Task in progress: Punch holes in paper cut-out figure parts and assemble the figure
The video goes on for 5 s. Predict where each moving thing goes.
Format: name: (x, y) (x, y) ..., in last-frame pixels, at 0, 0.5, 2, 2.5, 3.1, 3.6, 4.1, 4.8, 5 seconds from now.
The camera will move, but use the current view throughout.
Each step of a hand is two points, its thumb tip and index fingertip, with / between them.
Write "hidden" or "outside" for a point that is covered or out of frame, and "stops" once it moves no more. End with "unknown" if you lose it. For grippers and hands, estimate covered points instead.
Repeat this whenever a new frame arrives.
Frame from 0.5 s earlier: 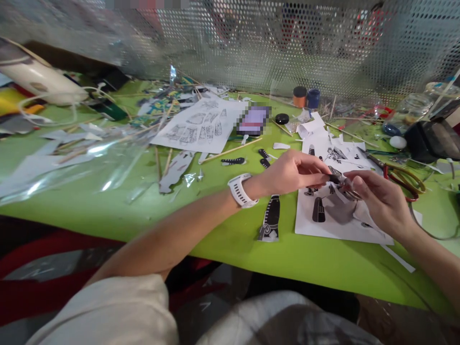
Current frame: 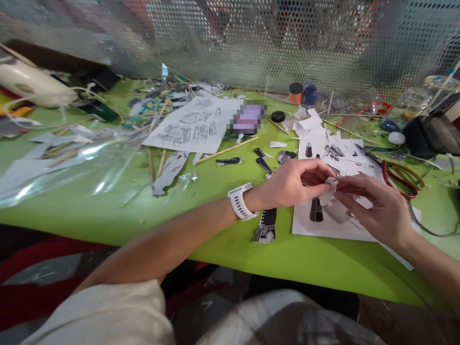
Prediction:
black patterned paper cut-out piece: (331, 183) (335, 182) (323, 191) stops
left hand: (334, 190)/(336, 181) (336, 191)/(336, 182) (336, 192)/(343, 192) (335, 194)/(340, 193) (331, 196)/(339, 198) (331, 198)/(338, 196) stops
right hand: (338, 195)/(333, 185) (341, 191)/(335, 190) (347, 194)/(339, 194) (346, 194)/(336, 193) (344, 197)/(336, 199) (344, 196)/(339, 201) (343, 197)/(339, 201) stops

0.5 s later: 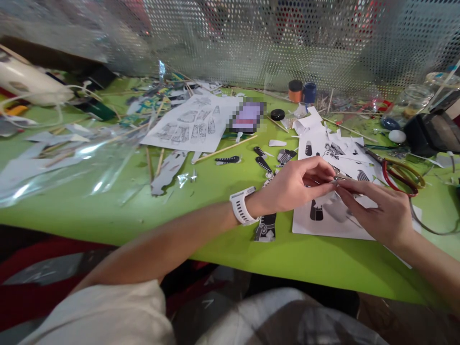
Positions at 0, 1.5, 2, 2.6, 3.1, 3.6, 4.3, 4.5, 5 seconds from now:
black patterned paper cut-out piece: (335, 181) (323, 189) (323, 190) (323, 193) (323, 193) (324, 193) (324, 193) (323, 193) (327, 186)
left hand: (336, 190)/(336, 180) (336, 190)/(343, 191) (335, 192)/(341, 192) (331, 195)/(339, 197) (331, 196)/(338, 195) (331, 196)/(338, 194) (330, 197)/(338, 195) (331, 195)/(338, 194) (335, 189)/(338, 182)
right hand: (341, 190)/(336, 189) (348, 193)/(339, 192) (346, 193)/(337, 192) (344, 196)/(336, 198) (344, 195)/(339, 199) (343, 195)/(339, 199) (342, 196)/(337, 200) (341, 197)/(335, 200) (343, 195)/(342, 194)

